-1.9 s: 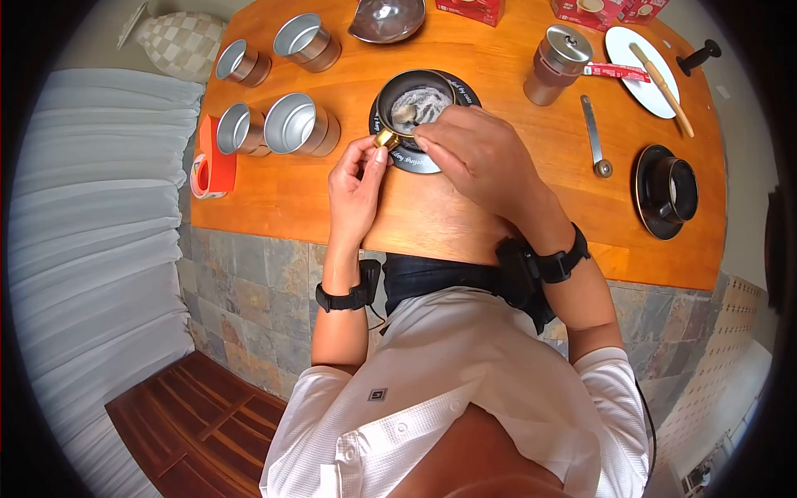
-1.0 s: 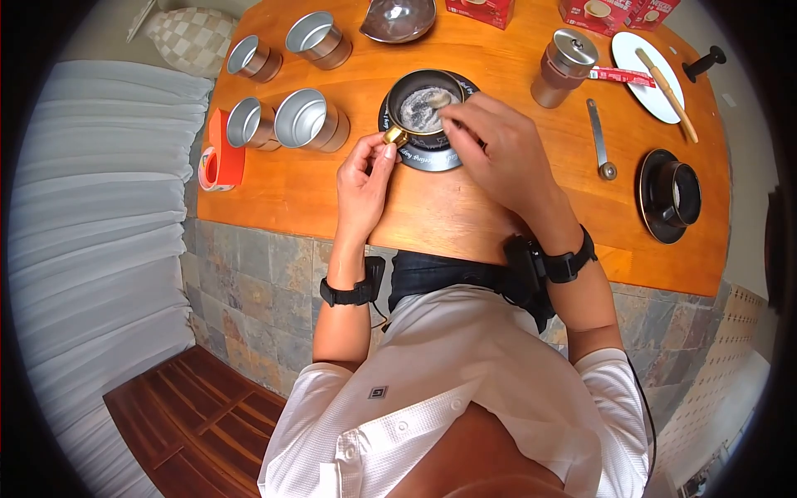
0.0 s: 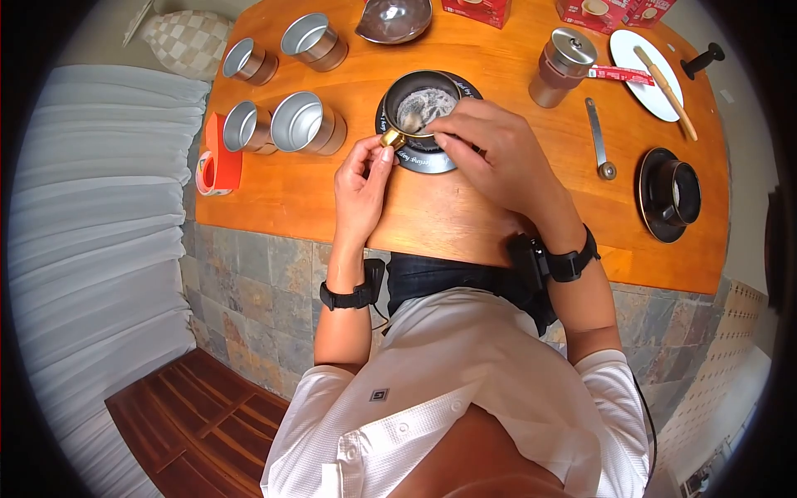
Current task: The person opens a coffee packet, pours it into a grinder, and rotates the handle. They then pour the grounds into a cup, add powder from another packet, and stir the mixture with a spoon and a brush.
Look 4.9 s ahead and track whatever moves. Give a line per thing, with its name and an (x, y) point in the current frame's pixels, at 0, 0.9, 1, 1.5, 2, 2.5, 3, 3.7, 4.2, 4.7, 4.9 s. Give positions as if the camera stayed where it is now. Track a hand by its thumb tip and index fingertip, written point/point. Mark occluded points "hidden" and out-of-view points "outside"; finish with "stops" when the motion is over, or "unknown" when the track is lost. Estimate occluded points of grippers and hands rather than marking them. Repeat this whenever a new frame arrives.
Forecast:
small spoon with black handle: (423, 126) (428, 122) (428, 116) (439, 108) (447, 101) (449, 100) (441, 104) (417, 123) (420, 114) (427, 119) (439, 111)
right hand: (447, 136)/(437, 125) (448, 132)/(443, 122) (448, 129)/(444, 121) (450, 124)/(448, 115) (458, 112)/(457, 105) (459, 108)/(461, 102) (453, 110)/(450, 102) (439, 132)/(430, 120) (442, 125)/(438, 116) (443, 126)/(438, 116) (452, 116)/(448, 106)

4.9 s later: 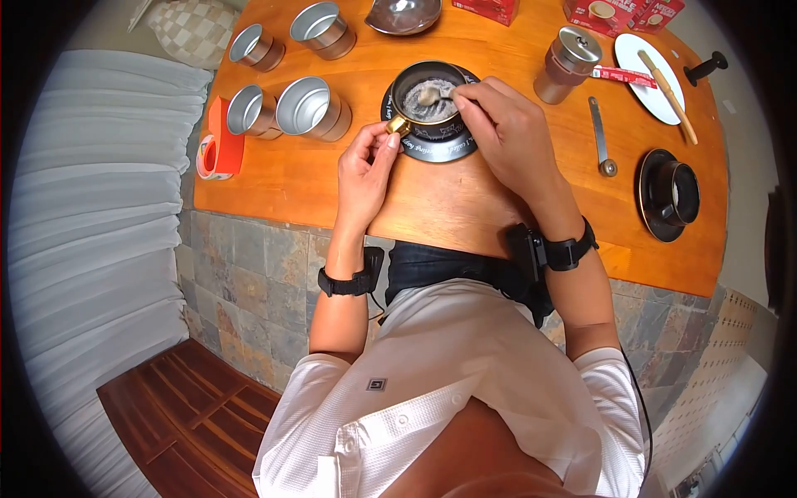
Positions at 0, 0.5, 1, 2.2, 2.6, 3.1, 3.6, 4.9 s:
small spoon with black handle: (447, 98) (449, 95) (437, 105) (435, 90) (441, 88) (431, 93) (424, 82) (437, 61)
right hand: (459, 104)/(456, 95) (459, 105)/(455, 95) (455, 112)/(451, 102) (452, 88)/(453, 82) (457, 84)/(458, 82) (433, 88)/(443, 83) (410, 60)/(435, 63) (443, 51)/(445, 54)

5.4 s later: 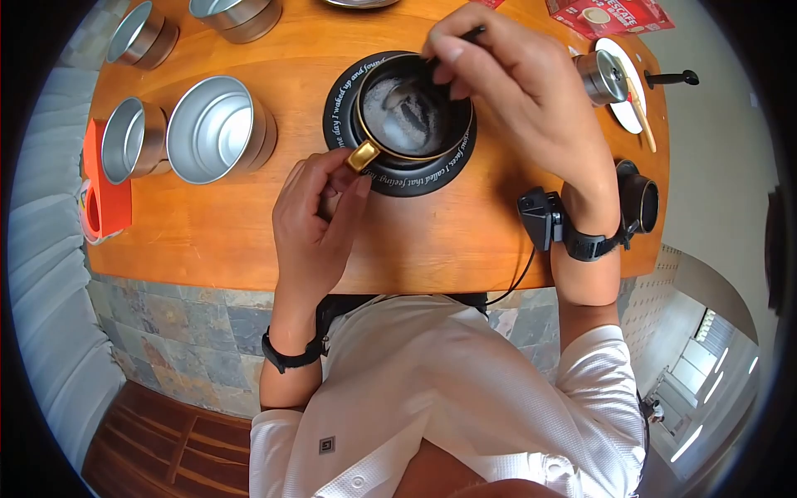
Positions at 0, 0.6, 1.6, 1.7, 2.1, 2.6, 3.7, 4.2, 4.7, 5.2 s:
small spoon with black handle: (435, 65) (431, 71) (425, 94) (424, 75) (437, 95) (467, 103) (447, 130) (445, 130) (439, 111) (473, 106)
right hand: (439, 47)/(439, 55) (441, 56)/(443, 57) (431, 66)/(426, 81) (441, 40)/(438, 64) (429, 58)/(438, 68) (484, 90)/(471, 87) (473, 127)/(455, 116) (472, 127)/(456, 115) (462, 116)/(454, 103) (492, 111)/(487, 98)

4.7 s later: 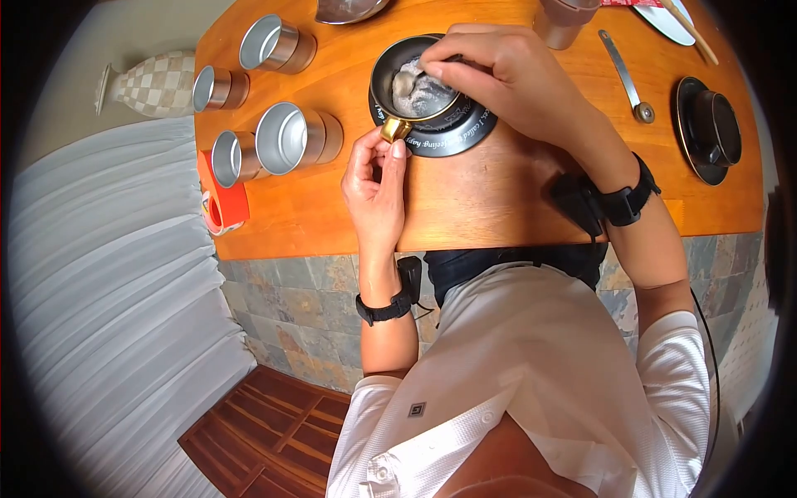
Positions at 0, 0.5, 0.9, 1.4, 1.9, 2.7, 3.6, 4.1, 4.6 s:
small spoon with black handle: (421, 75) (442, 60) (437, 60) (449, 73) (434, 89) (436, 75) (436, 71) (439, 75) (435, 85)
right hand: (439, 71)/(434, 63) (456, 56)/(455, 48) (454, 50)/(452, 46) (457, 54)/(451, 48) (451, 72)/(444, 64) (455, 64)/(448, 57) (452, 65)/(446, 56) (456, 69)/(449, 59) (448, 80)/(441, 72)

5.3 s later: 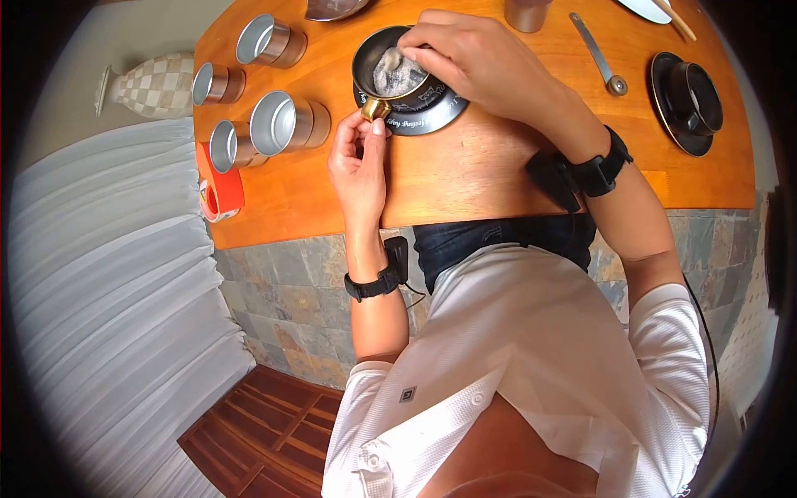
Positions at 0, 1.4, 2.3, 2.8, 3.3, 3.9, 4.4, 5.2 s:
right hand: (414, 57)/(413, 50) (412, 65)/(408, 57) (416, 51)/(414, 43) (425, 40)/(428, 34) (410, 55)/(410, 48) (408, 46)/(413, 37) (404, 52)/(406, 43) (410, 46)/(412, 38)

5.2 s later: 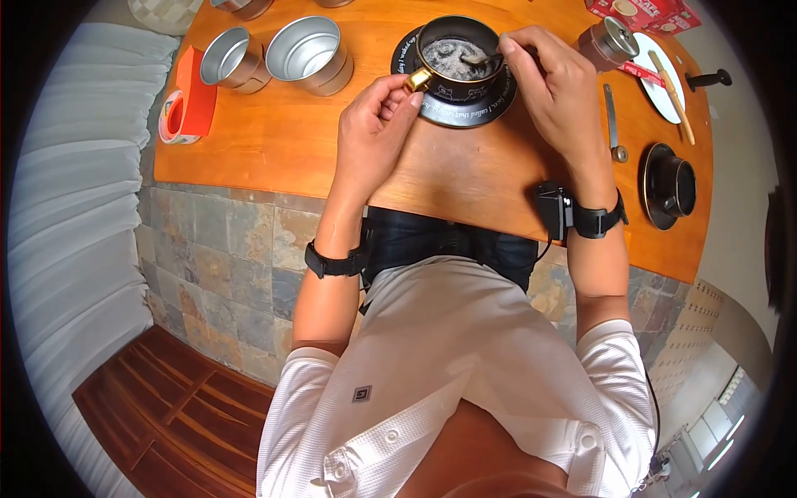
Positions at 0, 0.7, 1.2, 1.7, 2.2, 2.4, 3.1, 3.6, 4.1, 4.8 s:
small spoon with black handle: (489, 59) (483, 46) (486, 47) (480, 46) (481, 41) (499, 32) (504, 44) (497, 53) (492, 53) (504, 42)
right hand: (505, 46)/(507, 40) (491, 38)/(500, 40) (493, 28)/(502, 33) (483, 26)/(494, 33) (471, 11)/(486, 24) (500, 7)/(498, 24) (519, 33)/(511, 39) (508, 37)/(507, 40) (499, 33)/(502, 39) (522, 27)/(513, 37)

